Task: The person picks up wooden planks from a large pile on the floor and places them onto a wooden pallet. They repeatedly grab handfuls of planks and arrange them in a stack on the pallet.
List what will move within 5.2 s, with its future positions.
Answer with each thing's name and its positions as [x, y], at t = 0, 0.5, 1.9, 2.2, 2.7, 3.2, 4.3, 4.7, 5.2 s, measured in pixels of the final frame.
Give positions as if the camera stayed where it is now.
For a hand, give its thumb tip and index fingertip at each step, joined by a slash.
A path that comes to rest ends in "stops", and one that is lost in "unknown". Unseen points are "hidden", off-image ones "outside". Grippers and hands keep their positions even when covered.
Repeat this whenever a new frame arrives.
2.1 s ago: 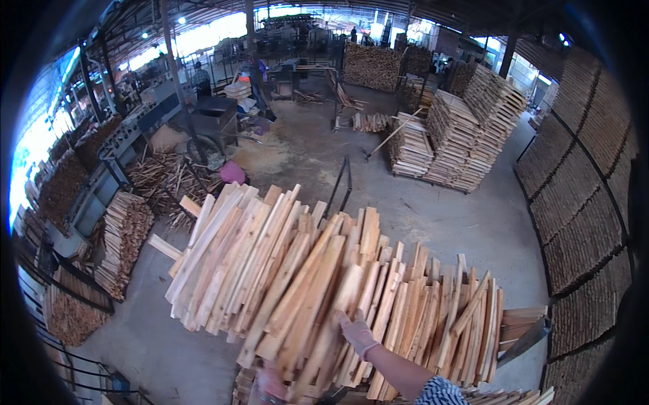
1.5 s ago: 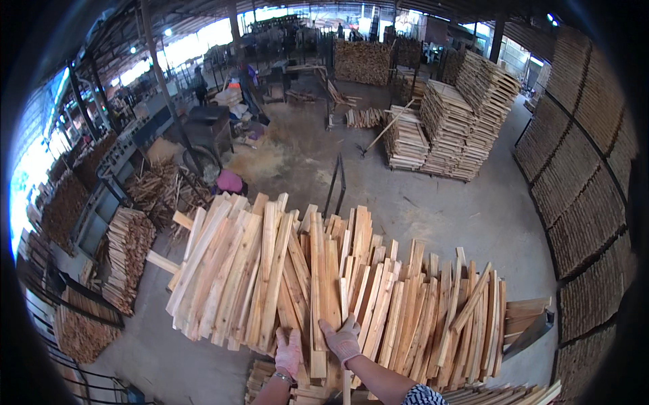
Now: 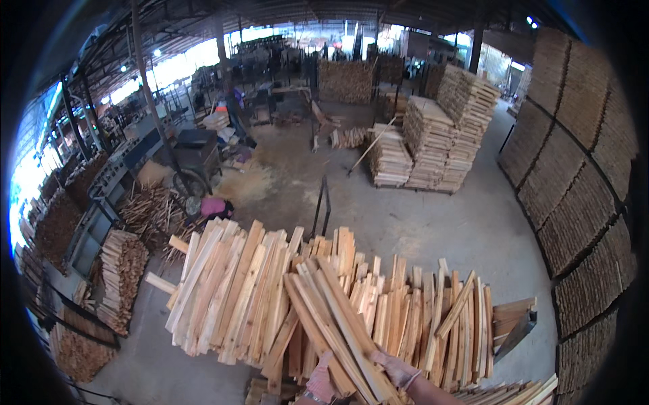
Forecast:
large bundle of wooden planks: [335, 329] [351, 323] [544, 386] hidden hidden hidden outside outside hidden
left hand: [331, 352]/[341, 353] [342, 353]/[347, 350] outside unknown
right hand: [371, 351]/[374, 349] [389, 370]/[395, 344] unknown

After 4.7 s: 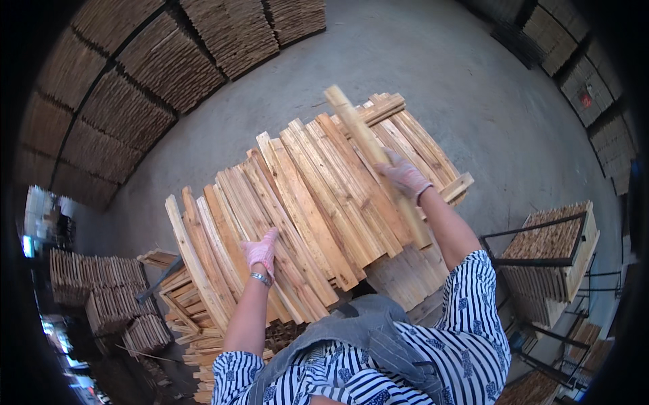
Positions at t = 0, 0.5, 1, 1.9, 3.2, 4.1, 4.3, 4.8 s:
yellowish wooden plank: [379, 164] [373, 174] [373, 174] [383, 173] [362, 159] [418, 133] [404, 140] [393, 154]
left hand: [274, 230]/[244, 243] [242, 241]/[250, 239] [249, 236]/[254, 230] [244, 237]/[249, 232] [304, 235]/[265, 222] [300, 240]/[262, 225] unknown
right hand: [374, 168]/[379, 155] [323, 201]/[334, 172] [293, 204]/[296, 178] [377, 170]/[383, 150] [375, 186]/[378, 157] [419, 150]/[420, 129] [407, 161]/[413, 133] [409, 173]/[402, 144]

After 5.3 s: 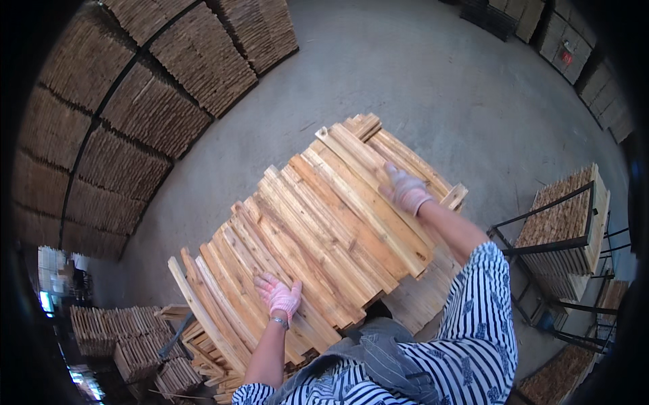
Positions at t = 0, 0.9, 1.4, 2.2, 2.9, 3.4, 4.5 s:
tan wooden plank: [279, 283] [274, 283] [356, 178] [397, 163] hidden hidden hidden
left hand: [299, 283]/[260, 275] [277, 271]/[255, 268] [311, 271]/[283, 246] [320, 295]/[294, 272] [327, 278]/[305, 256] outside outside
right hand: [385, 180]/[393, 159] [319, 254]/[318, 228] [373, 211]/[382, 170] [398, 176]/[406, 152] [400, 162]/[406, 139] [282, 403]/[277, 396] outside

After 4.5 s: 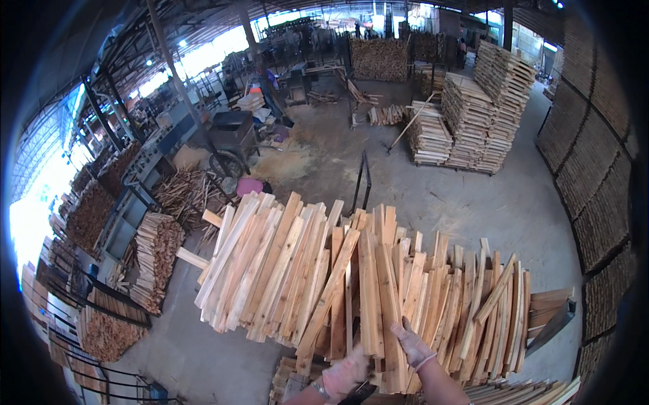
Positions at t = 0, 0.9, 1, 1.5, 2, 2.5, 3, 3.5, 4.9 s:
small bundle of wooden planks: [379, 309] [437, 356] [474, 365] hidden hidden hidden hidden hidden hidden
left hand: [359, 351]/[370, 349] [413, 389]/[426, 368] [442, 401]/[454, 391] unknown
right hand: [386, 325]/[393, 323] outside outside unknown

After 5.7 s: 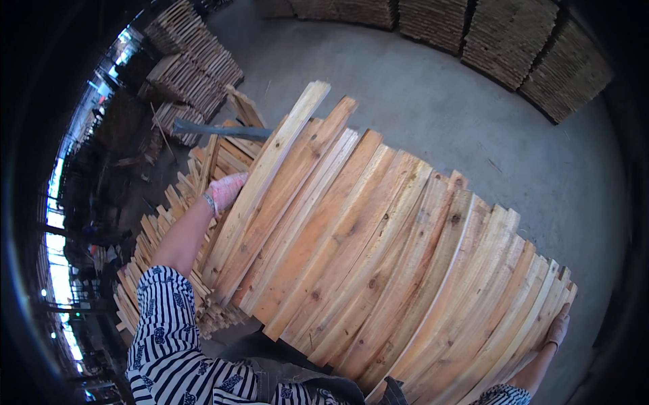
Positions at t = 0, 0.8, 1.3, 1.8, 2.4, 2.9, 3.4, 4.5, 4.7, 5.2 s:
thick pale wooden plank: [262, 177] [257, 174] [257, 180] [266, 178] [280, 196] [278, 216] [301, 204] [296, 224] [281, 219] [168, 176]
bunch of thin pale wooden strips: hidden hidden hidden [431, 293] [425, 300] [392, 285] [380, 286] [370, 275] [365, 275] [319, 295]
left hand: [257, 174]/[264, 184] [252, 177]/[257, 185] [248, 182]/[255, 183] [253, 168]/[255, 172] [296, 203]/[275, 176] [291, 208]/[291, 188] [313, 207]/[307, 174] [299, 226]/[304, 196] [284, 222]/[292, 188] [182, 222]/[179, 170]
right hand: [569, 302]/[563, 309] [564, 305]/[559, 310] [556, 301]/[557, 299] [451, 319]/[479, 306] [405, 316]/[444, 307] [377, 306]/[410, 296] [370, 300]/[387, 284] [345, 286]/[387, 281] [345, 285]/[382, 276] [310, 314]/[336, 297]

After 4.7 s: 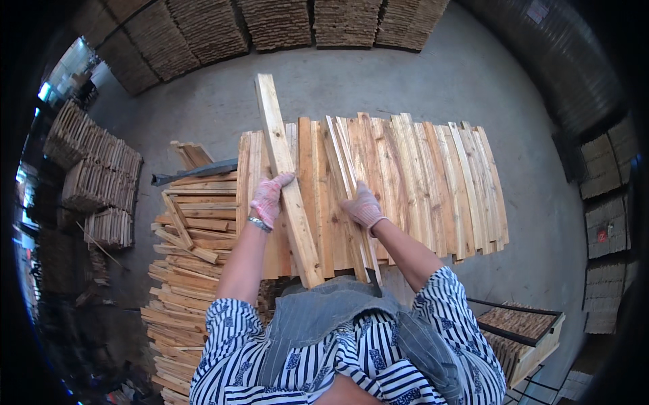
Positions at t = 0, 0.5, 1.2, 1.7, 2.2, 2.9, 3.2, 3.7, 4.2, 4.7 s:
thick pale wooden plank: [287, 182] [231, 158] [304, 42] [364, 90] [307, 117] [314, 138] [312, 148] [308, 151] [308, 141] [308, 141]
bunch of thin pale wooden strips: [351, 192] [336, 216] [408, 71] [396, 117] [414, 168] [417, 167] [416, 152] [423, 147] [430, 143] [430, 143]
pair of tan wooden slats: hidden hidden [355, 238] [355, 238] [355, 238] [355, 238] [355, 238] [355, 238] [355, 238] [339, 238]
left hand: [293, 176]/[281, 164] [254, 178]/[231, 158] [365, 136]/[322, 92] [373, 141]/[373, 119] [306, 124]/[314, 103] [316, 148]/[320, 135] [309, 154]/[310, 137] [301, 163]/[302, 141] [312, 173]/[295, 150] [325, 270]/[316, 258]
right hand: [344, 204]/[360, 188] [339, 233]/[345, 211] [382, 163]/[395, 109] [384, 166]/[386, 145] [456, 205]/[461, 189] [441, 172]/[438, 164] [433, 156]/[426, 148] [436, 141]/[433, 140] [372, 220]/[381, 192] [347, 243]/[353, 212]

